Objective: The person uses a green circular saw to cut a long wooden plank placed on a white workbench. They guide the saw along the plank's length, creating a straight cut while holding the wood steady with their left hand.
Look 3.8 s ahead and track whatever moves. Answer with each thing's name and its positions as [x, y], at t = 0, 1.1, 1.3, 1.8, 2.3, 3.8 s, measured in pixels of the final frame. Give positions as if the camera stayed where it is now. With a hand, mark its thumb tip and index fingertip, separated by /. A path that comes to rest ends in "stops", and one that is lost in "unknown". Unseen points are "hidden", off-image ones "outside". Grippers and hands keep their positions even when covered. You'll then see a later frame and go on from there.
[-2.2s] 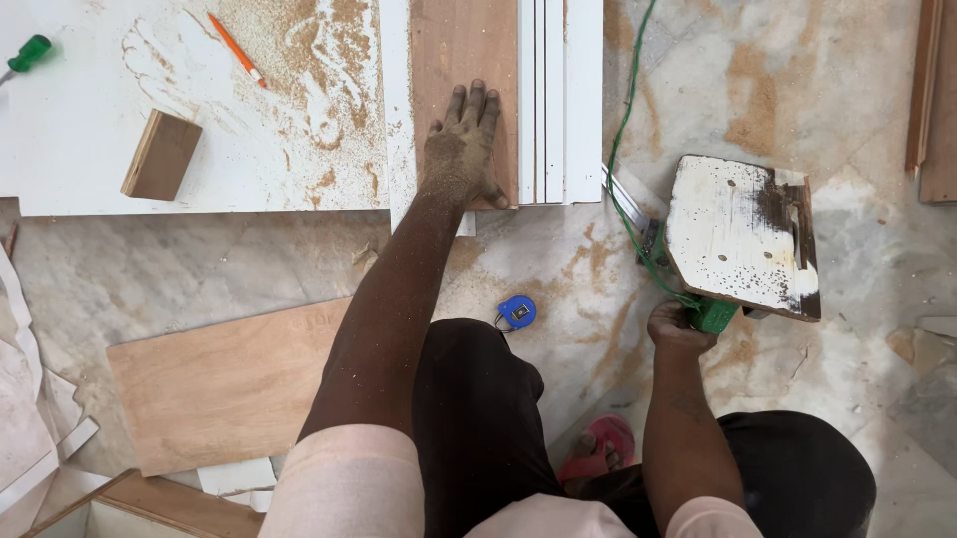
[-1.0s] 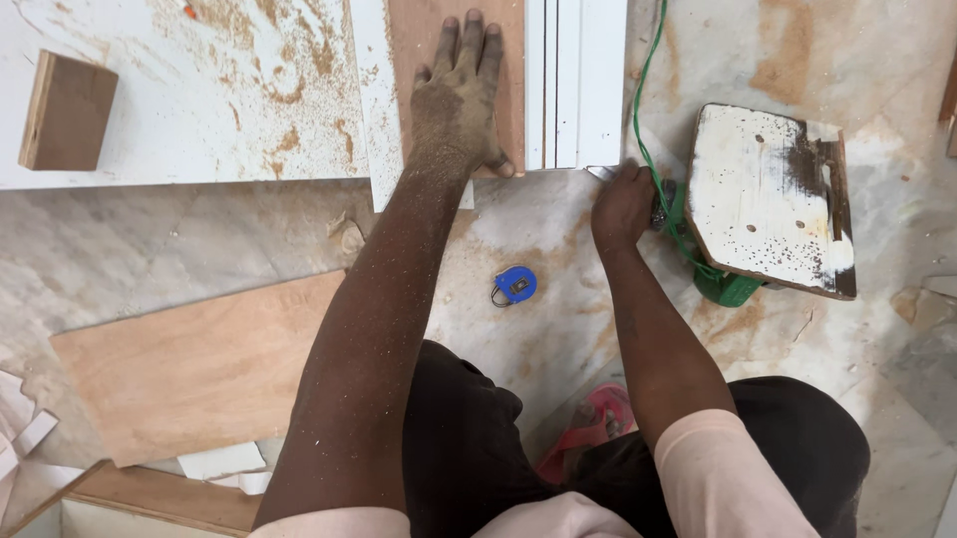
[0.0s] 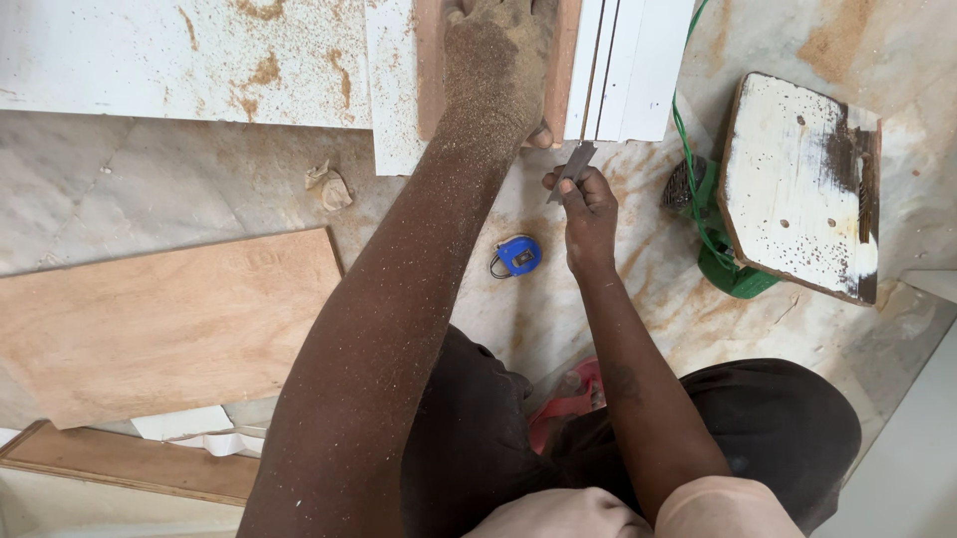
short aluminium profile strip: [573, 169] [580, 181] [580, 179] [580, 181] [587, 184] hidden
left hand: [545, 91]/outside [538, 122]/outside [539, 117]/outside [534, 119]/outside [537, 135]/outside outside
right hand: [564, 182]/[558, 172] [566, 192]/[558, 183] [565, 190]/[558, 183] [562, 190]/[554, 185] [565, 194]/[555, 192] [535, 103]/[593, 85]

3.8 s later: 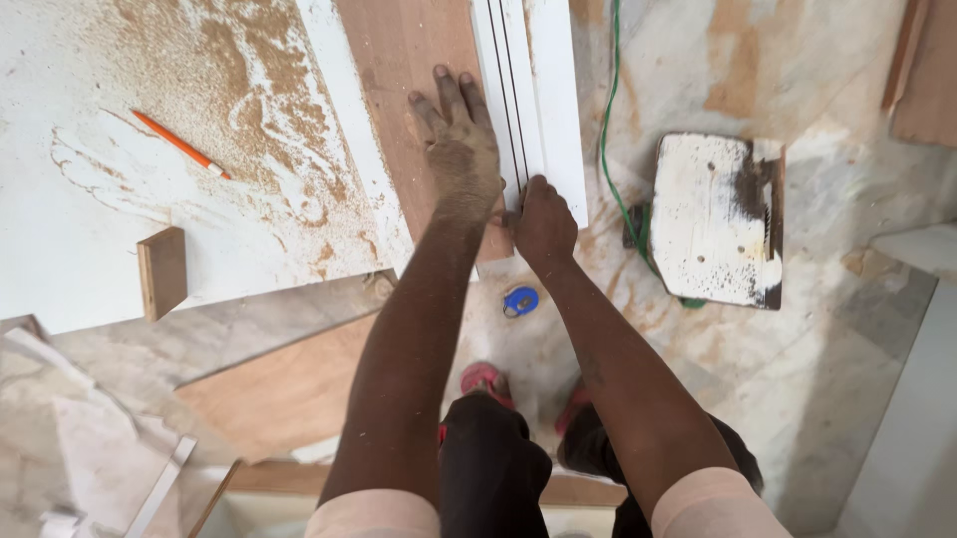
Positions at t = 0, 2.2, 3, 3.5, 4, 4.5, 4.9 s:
green circular saw: [715, 221] [726, 201] [676, 204] [574, 267] [567, 271] [564, 270] [573, 266]
left hand: [459, 159]/[461, 73] outside outside/[912, 509] outside/[874, 495] outside/[952, 485] outside/[891, 490] outside/[872, 440]
right hand: [494, 221]/[530, 200] [769, 261]/[746, 241] [685, 275]/[695, 245] [587, 339]/[603, 303] [576, 360]/[586, 330] [576, 364]/[583, 338] [580, 364]/[587, 344]

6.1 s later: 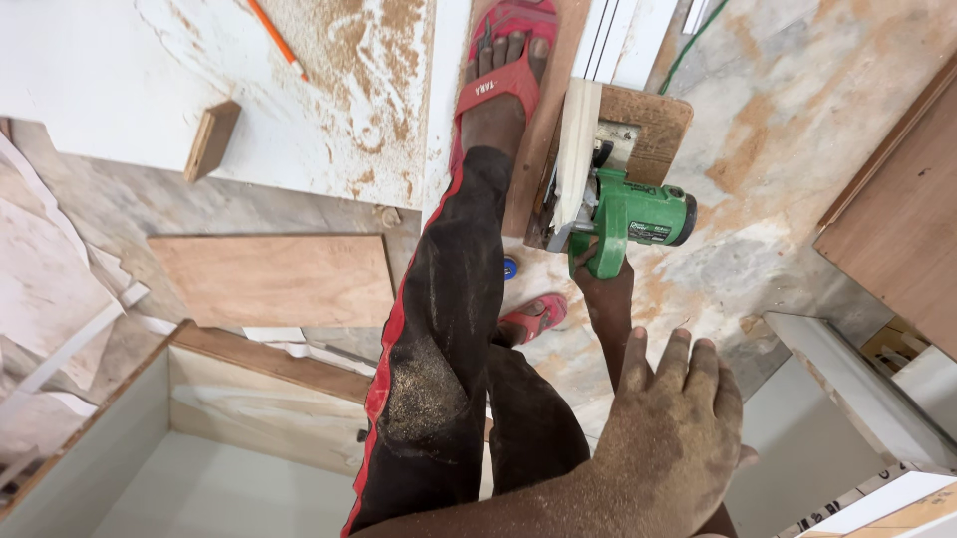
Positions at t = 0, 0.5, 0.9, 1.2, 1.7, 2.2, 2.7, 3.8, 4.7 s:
green circular saw: [616, 191] [634, 143] [654, 99] [674, 48] outside outside outside outside outside
left hand: [754, 466]/[718, 366] [814, 467]/[792, 402] [835, 411]/[815, 377] [860, 362]/[842, 319] [765, 169]/[745, 26] outside outside outside outside
right hand: [577, 271]/[585, 256] [590, 227]/[598, 214] [606, 188]/[613, 178] [623, 142]/[633, 131] [663, 45]/[673, 30] outside outside outside outside

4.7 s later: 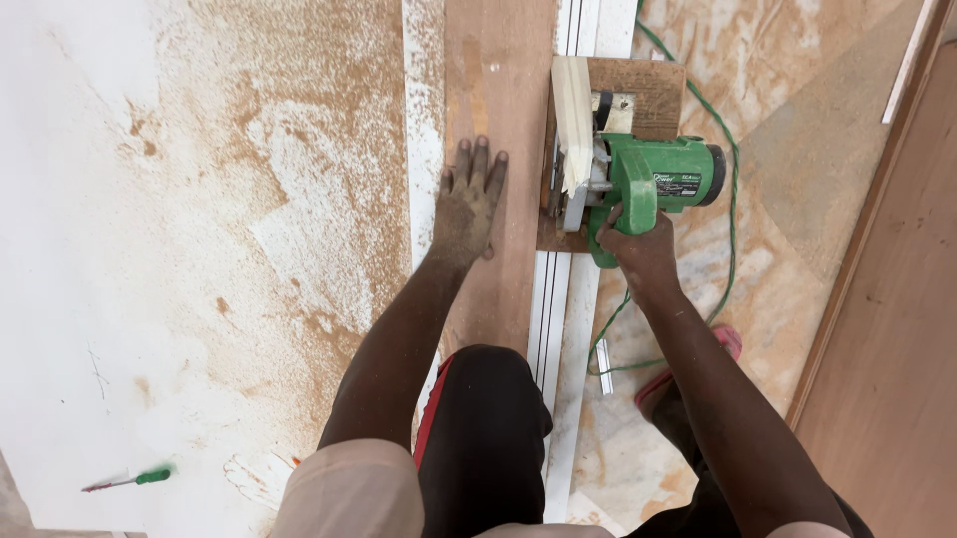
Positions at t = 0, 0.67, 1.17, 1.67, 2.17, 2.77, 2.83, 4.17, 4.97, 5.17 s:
green circular saw: [628, 157] outside outside outside outside outside outside outside outside outside
left hand: [493, 257]/[497, 151] [497, 161]/[490, 111] unknown
right hand: [600, 236]/[609, 221] [619, 94]/[628, 79] [636, 14]/outside outside outside outside outside outside outside outside

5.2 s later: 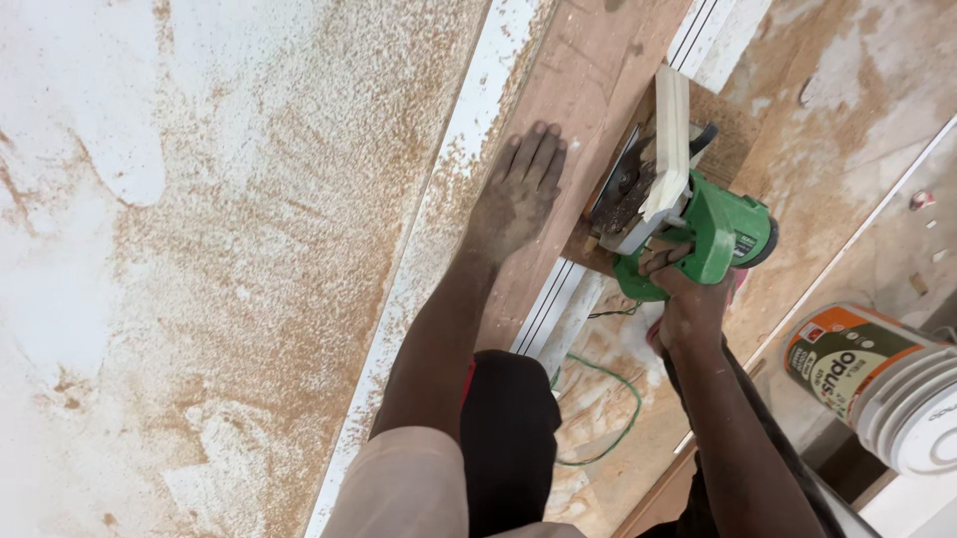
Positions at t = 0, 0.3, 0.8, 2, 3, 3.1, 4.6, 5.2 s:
green circular saw: [682, 202] [701, 176] [722, 142] [767, 51] outside outside outside outside
left hand: [558, 186]/[558, 140] [560, 185]/[559, 141] [560, 192]/[558, 144] [558, 192]/[558, 146] [559, 188]/[558, 145] [559, 190]/[558, 145] outside outside
right hand: [658, 276]/[673, 256] [673, 249]/[690, 229] [693, 219]/[711, 194] [752, 132]/[769, 106] [803, 56]/[819, 30] [803, 55]/[819, 29] outside outside

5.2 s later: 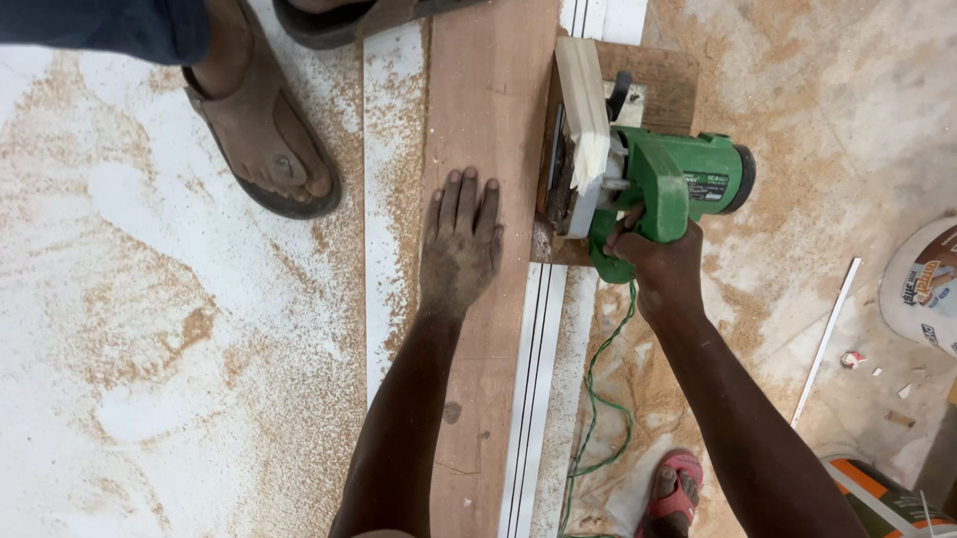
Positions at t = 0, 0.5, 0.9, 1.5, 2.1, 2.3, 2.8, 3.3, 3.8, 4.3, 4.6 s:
green circular saw: [636, 157] [637, 81] [635, 49] outside outside outside outside outside outside [745, 373] [704, 416]
right hand: [616, 244]/[627, 222] [633, 159]/[641, 132] [647, 112]/[651, 81] [671, 43]/[667, 14] outside outside outside outside outside [828, 404]/[813, 398] [769, 455]/[757, 447]

